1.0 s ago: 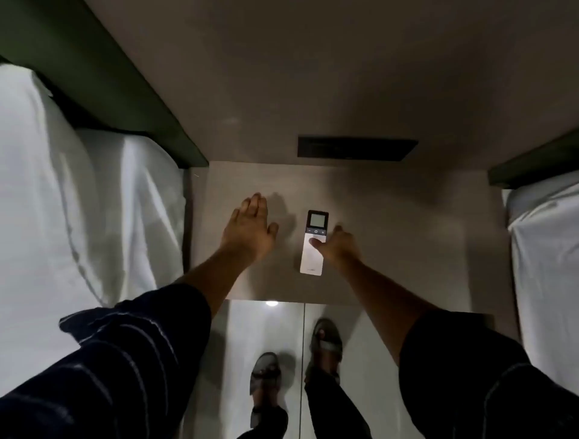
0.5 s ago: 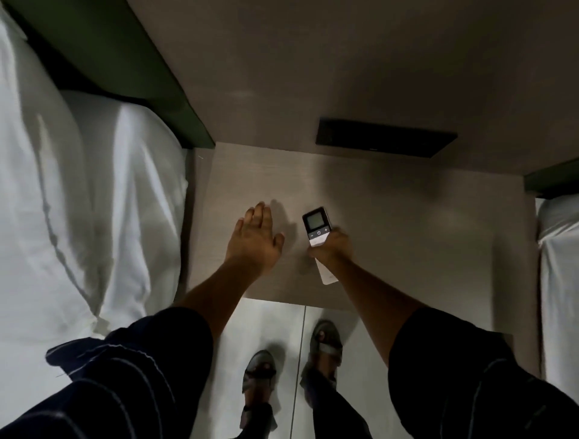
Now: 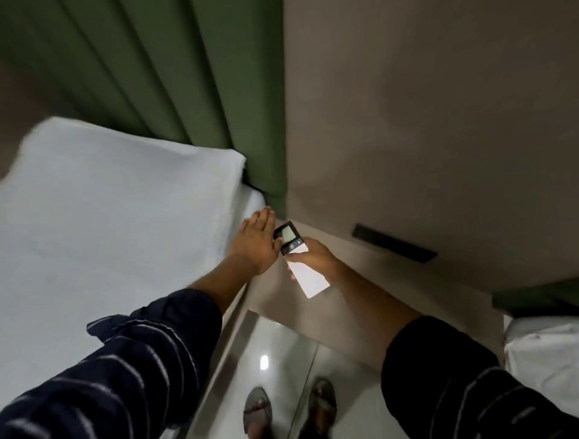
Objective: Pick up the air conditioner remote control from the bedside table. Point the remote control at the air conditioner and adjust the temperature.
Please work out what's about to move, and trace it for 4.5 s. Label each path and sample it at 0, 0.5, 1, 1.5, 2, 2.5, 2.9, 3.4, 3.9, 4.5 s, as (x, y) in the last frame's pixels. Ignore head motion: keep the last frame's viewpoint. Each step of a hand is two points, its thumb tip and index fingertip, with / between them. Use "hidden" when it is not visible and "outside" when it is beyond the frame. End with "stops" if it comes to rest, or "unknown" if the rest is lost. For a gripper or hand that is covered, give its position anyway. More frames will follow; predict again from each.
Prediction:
white and black remote control: (301, 260) outside hidden hidden hidden hidden hidden hidden hidden hidden
right hand: (288, 262)/(288, 256) outside unknown

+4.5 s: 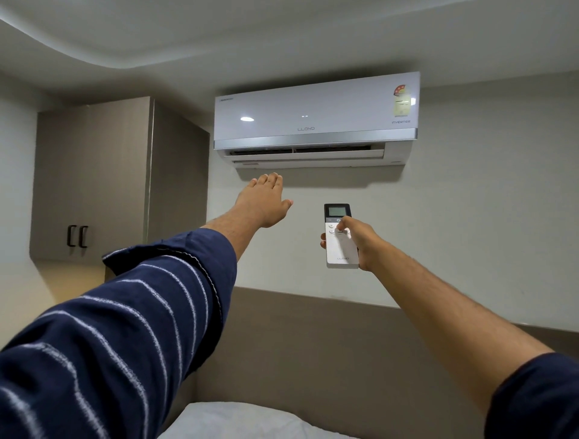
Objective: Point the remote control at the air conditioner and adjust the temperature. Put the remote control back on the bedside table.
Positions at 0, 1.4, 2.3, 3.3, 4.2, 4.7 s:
white and black remote control: (340, 235) (336, 235) (340, 232) (464, 326) hidden hidden
left hand: (287, 199)/(277, 174) (284, 200)/(275, 171) (289, 202)/(280, 174) (399, 288)/(388, 258) unknown
right hand: (340, 234)/(331, 231) (336, 233)/(327, 229) (339, 227)/(331, 228) (458, 321)/(448, 316) unknown

